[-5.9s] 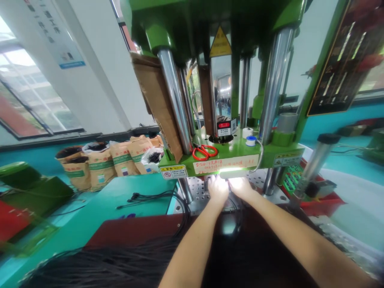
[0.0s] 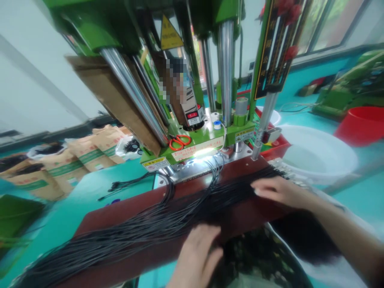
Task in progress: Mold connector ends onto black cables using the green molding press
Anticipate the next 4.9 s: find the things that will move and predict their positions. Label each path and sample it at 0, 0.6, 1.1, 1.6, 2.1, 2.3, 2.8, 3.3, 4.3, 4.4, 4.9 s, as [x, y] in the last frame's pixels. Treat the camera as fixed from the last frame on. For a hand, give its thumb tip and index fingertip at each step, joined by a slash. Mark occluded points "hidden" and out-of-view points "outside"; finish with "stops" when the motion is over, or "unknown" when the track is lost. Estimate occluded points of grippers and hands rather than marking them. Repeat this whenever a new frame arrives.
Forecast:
bunch of black cables with metal plugs: hidden hidden [232, 179] [231, 182] [229, 178] [234, 174] [260, 185] [271, 237] [264, 226] [250, 218] [240, 219]
left hand: [216, 248]/[217, 230] [222, 187]/[223, 187] [222, 190]/[222, 188] [223, 186]/[221, 186] [218, 180]/[216, 182] [219, 180]/[218, 183] [242, 196]/[244, 189] unknown

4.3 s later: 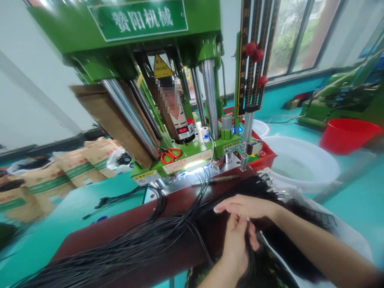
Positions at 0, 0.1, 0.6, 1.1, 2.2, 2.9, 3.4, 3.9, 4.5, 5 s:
metal connector fixture bar: [221, 181] [221, 181] [224, 183] [238, 191] [234, 188] [233, 189] [232, 193] [232, 195] stops
bunch of black cables with metal plugs: [247, 236] [235, 228] [226, 230] [239, 229] [238, 229] [232, 234] [233, 235] [233, 238] [231, 240] [230, 239]
left hand: [245, 210]/[245, 216] [234, 205]/[234, 211] [219, 202]/[223, 208] [248, 208]/[242, 213] [243, 202]/[239, 210] [225, 196]/[226, 203] [237, 203]/[233, 211] unknown
right hand: [226, 205]/[215, 206] [224, 192]/[216, 191] [235, 187]/[234, 188] [247, 197]/[239, 198] [247, 200]/[240, 195] [246, 200]/[241, 194] [245, 203]/[238, 198] [245, 206]/[237, 198] stops

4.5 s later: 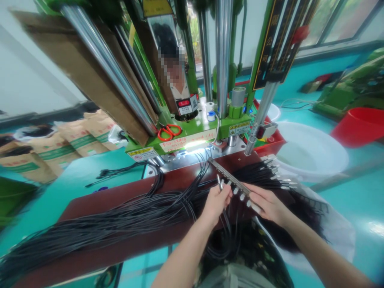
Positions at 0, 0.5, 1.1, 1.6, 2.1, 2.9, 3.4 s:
left hand: [231, 183]/[231, 195] [217, 179]/[224, 185] [223, 179]/[220, 188] [213, 174]/[215, 178] [218, 177]/[215, 187] [220, 181]/[219, 188] [209, 193]/[211, 191]

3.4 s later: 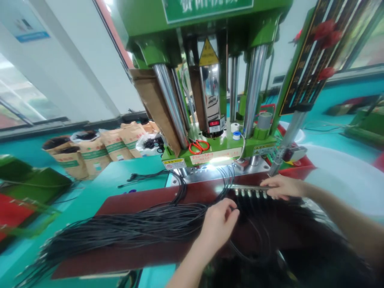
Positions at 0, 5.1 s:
bunch of black cables: [227, 178] [234, 175]
left hand: [235, 211]/[237, 209] [232, 158]/[237, 160]

